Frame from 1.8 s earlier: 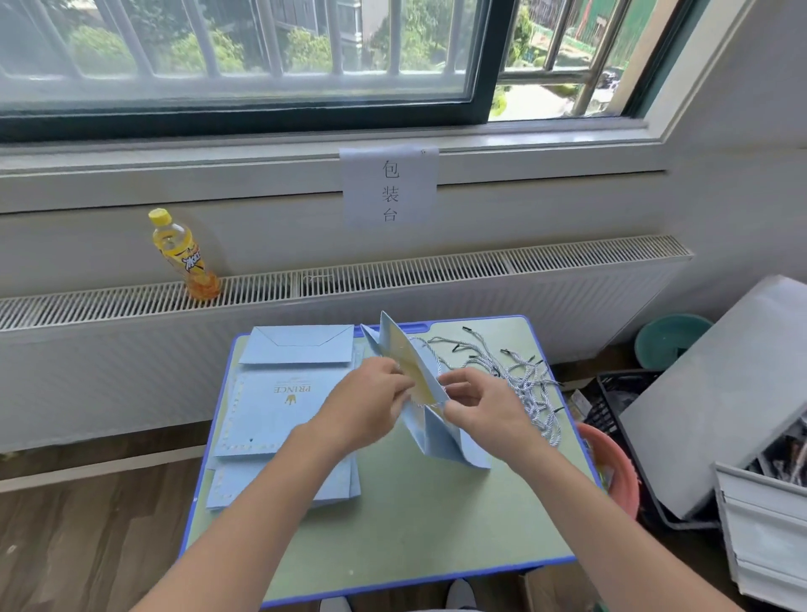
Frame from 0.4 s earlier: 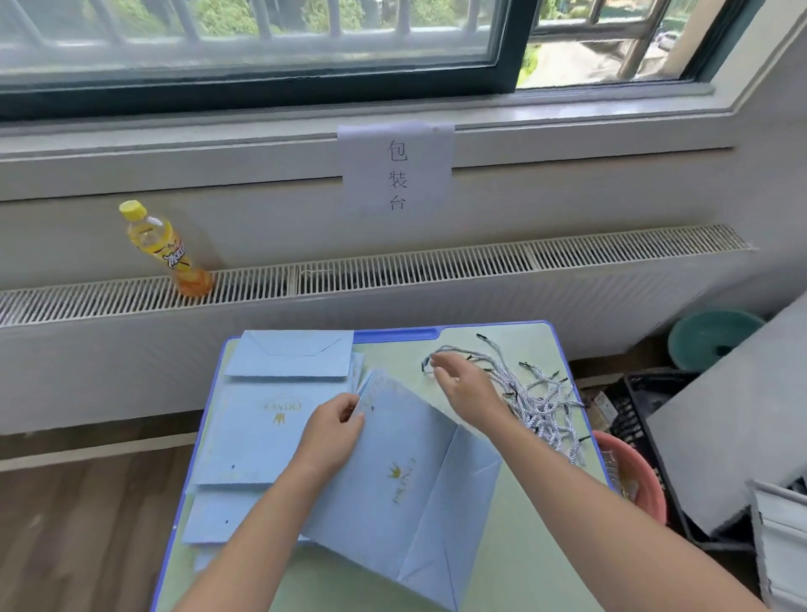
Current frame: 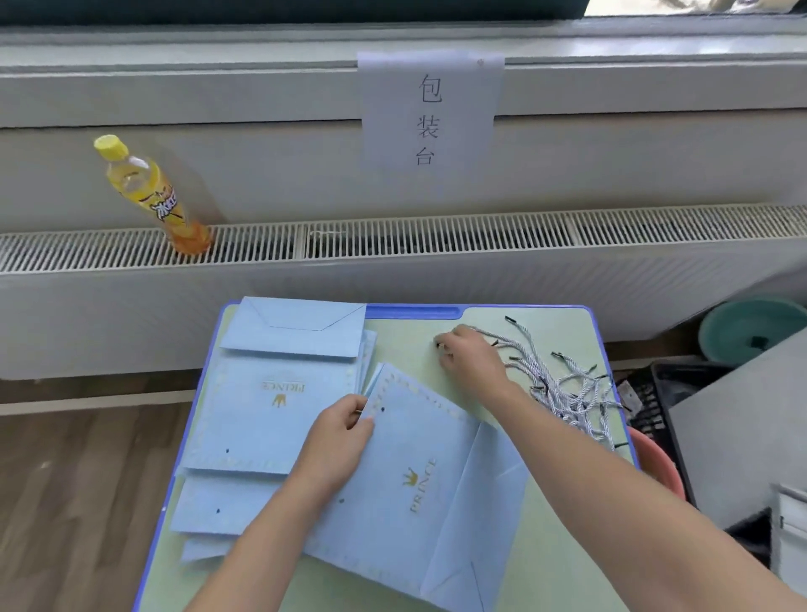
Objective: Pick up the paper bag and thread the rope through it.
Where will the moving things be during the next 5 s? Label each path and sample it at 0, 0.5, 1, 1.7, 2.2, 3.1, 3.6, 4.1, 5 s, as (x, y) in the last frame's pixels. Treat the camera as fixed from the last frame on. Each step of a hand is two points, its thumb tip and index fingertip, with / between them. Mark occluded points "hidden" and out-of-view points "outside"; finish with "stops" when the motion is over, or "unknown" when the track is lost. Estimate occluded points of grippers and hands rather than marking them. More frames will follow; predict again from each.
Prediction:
light blue paper gift bag: (422, 490) (422, 484) (424, 497) (417, 533) (438, 512) (460, 492) (490, 532) (443, 497) (419, 494)
white braided rope handle: (482, 336) (482, 336) (457, 357) (421, 417) (431, 410) (459, 403) (464, 440) (453, 433) (389, 416)
left hand: (367, 419)/(385, 419) (373, 417)/(392, 415) (374, 424)/(400, 407) (374, 438)/(417, 429) (394, 437)/(443, 434) (402, 427)/(415, 415) (460, 451)/(440, 490) (370, 445)/(388, 400) (389, 440)/(395, 444)
right hand: (449, 352)/(437, 341) (460, 349)/(452, 348) (452, 350)/(450, 352) (415, 413)/(409, 410) (425, 407)/(414, 409) (484, 396)/(496, 413) (469, 422)/(482, 439) (470, 450)/(463, 447) (397, 482)/(402, 474)

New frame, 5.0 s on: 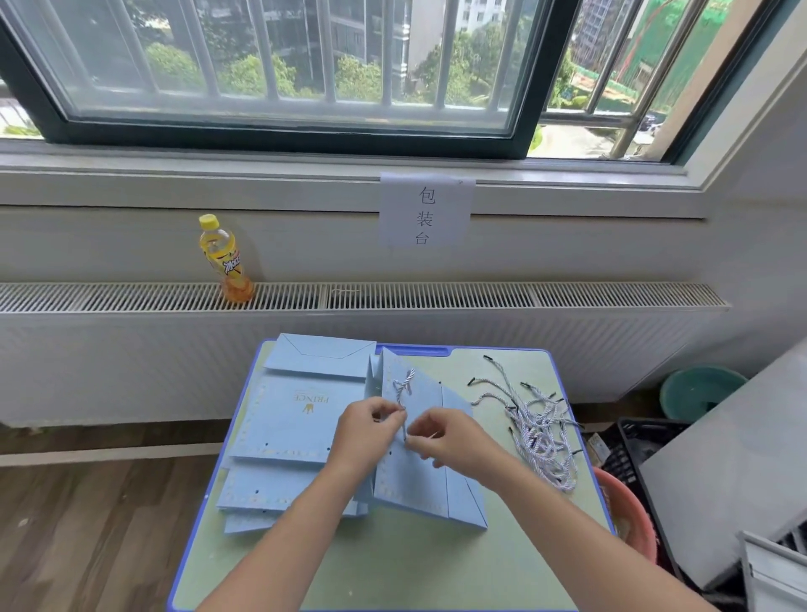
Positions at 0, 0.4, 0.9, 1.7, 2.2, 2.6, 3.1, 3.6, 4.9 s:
light blue paper gift bag: (424, 448) (423, 439) (419, 414) (429, 413) (434, 413) (438, 414) (439, 423) (426, 428) (429, 405)
white braided rope handle: (403, 394) (425, 384) (428, 399) (433, 404) (437, 400) (441, 402) (435, 402) (445, 397) (431, 375)
left hand: (403, 411)/(407, 412) (397, 419)/(389, 373) (396, 438)/(417, 405) (412, 437)/(412, 406) (422, 436)/(421, 414) (403, 423)/(420, 417) (419, 398)/(401, 414) (406, 388)/(407, 416) (410, 385)/(445, 378)
right hand: (408, 441)/(411, 438) (422, 434)/(419, 432) (419, 439)/(421, 438) (412, 446)/(422, 442) (435, 448)/(434, 433) (449, 444)/(440, 415) (445, 404)/(444, 397) (459, 375)/(453, 384) (416, 380)/(421, 370)

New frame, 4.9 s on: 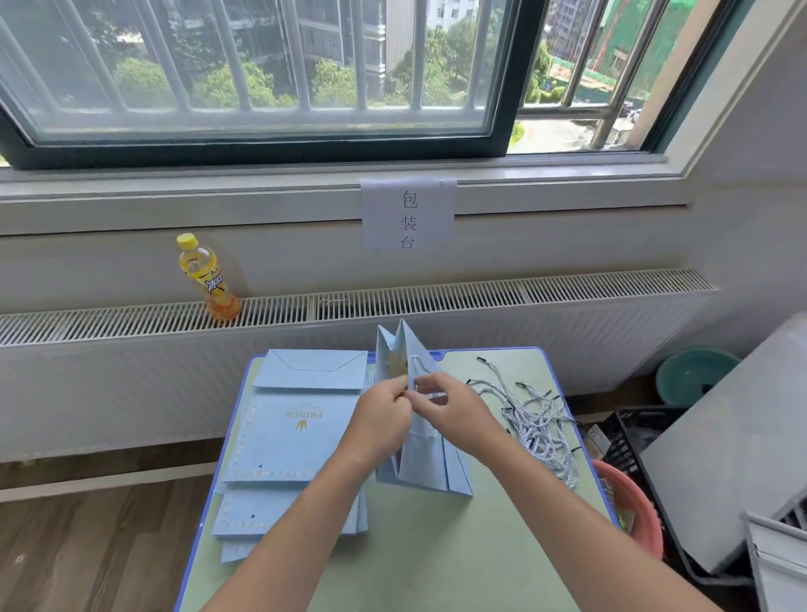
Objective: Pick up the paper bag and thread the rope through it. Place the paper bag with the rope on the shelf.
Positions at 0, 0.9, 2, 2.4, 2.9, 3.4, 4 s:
light blue paper gift bag: (421, 416) (474, 399) (486, 399) (468, 406) (463, 388) (238, 433) outside
left hand: (401, 398)/(435, 388) (403, 385)/(428, 383) (460, 444)/(473, 439) (440, 351)/(418, 312) (409, 312)/(406, 317) (178, 486)/(189, 487) outside
right hand: (407, 392)/(412, 381) (491, 377)/(476, 354) (481, 375)/(490, 342) (508, 370)/(499, 355) (507, 320)/(521, 284) (271, 320)/(290, 339) outside

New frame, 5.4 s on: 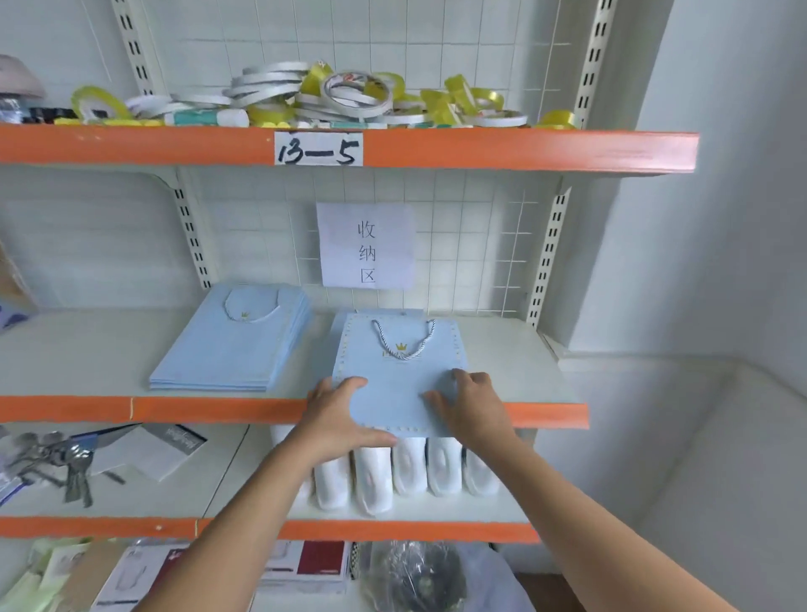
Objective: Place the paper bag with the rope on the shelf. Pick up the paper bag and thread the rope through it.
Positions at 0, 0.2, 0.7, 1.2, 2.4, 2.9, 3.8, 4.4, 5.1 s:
light blue paper gift bag: (398, 372) (380, 343) (371, 342) (369, 340) hidden hidden hidden hidden hidden
left hand: (394, 437)/(366, 377) (375, 399)/(353, 352) (365, 395)/(344, 356) (409, 367)/(388, 325) unknown
right hand: (428, 390)/(449, 381) (403, 361)/(427, 354) (391, 367)/(414, 354) (423, 360)/(442, 332) unknown

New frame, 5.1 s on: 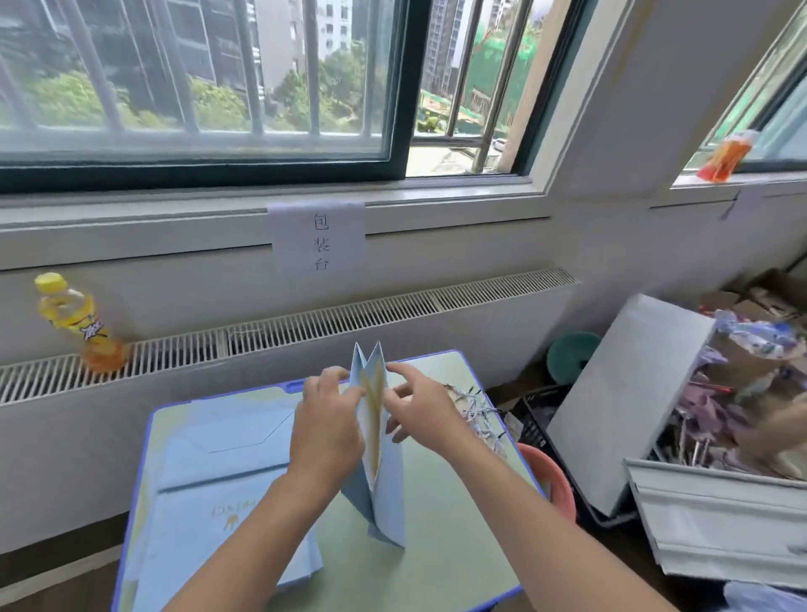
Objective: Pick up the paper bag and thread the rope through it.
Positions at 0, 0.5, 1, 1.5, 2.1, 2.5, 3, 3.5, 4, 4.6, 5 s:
light blue paper gift bag: (376, 442) (367, 472) (368, 478) (372, 474) (362, 467) (351, 468) (353, 487) (366, 487) (377, 484) (376, 475) (382, 476)
white braided rope handle: (402, 396) (402, 396) (402, 396) (382, 393) (374, 385) (367, 404) (333, 431) (343, 428) (379, 457) (379, 419) (368, 431)
left hand: (344, 435)/(362, 407) (314, 445)/(306, 425) (308, 457)/(292, 448) (312, 458)/(313, 450) (304, 456)/(311, 441) (302, 457)/(315, 447) (309, 456)/(336, 442) (321, 435)/(334, 428) (343, 412)/(348, 422) (351, 431)/(352, 443) (351, 448)/(353, 453)
right hand: (390, 394)/(382, 368) (373, 433)/(358, 419) (368, 477)/(359, 432) (372, 400)/(370, 393) (365, 384)/(368, 390) (360, 404)/(349, 403) (335, 430)/(327, 431) (340, 427)/(331, 429) (347, 410)/(353, 414) (384, 399)/(389, 406) (367, 422)/(365, 429)

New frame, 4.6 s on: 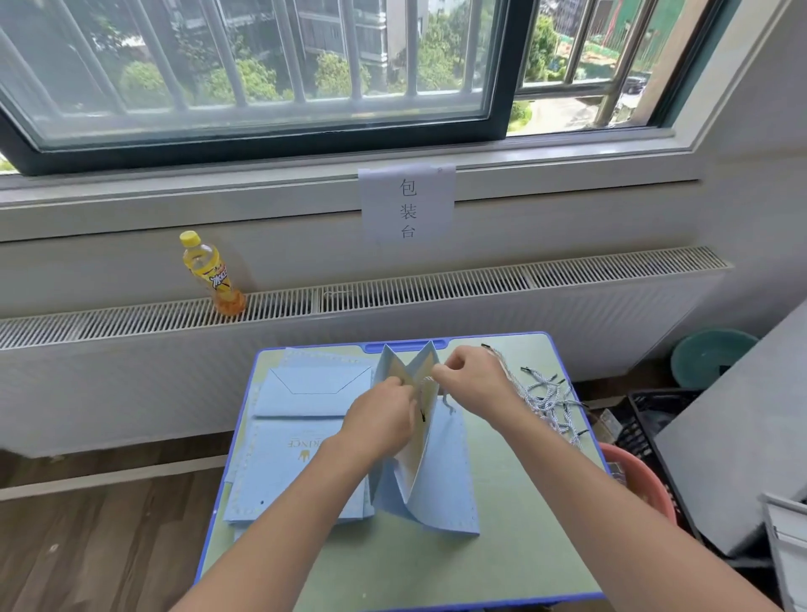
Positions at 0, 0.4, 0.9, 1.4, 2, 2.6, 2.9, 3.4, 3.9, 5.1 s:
light blue paper gift bag: (426, 444) (431, 447) (426, 438) (422, 434) (416, 414) (410, 408) (409, 404) (402, 390) (384, 396) (396, 395)
white braided rope handle: (435, 391) (424, 401) (413, 392) (404, 386) (411, 380) (413, 386) (414, 388) (420, 374) (408, 373) (407, 377)
left hand: (406, 398)/(407, 409) (402, 414)/(404, 418) (392, 415)/(406, 414) (404, 405)/(406, 408) (386, 400)/(385, 369) (397, 433)/(394, 388) (403, 432)/(393, 387) (415, 422)/(397, 381) (405, 396)/(391, 402) (376, 379)/(384, 393)
right hand: (441, 372)/(446, 380) (423, 392)/(421, 398) (413, 391)/(412, 395) (419, 369)/(416, 383) (402, 417)/(401, 414) (409, 424)/(414, 427) (411, 422)/(410, 434) (423, 416)/(422, 419) (409, 420)/(415, 408) (424, 420)/(416, 398)

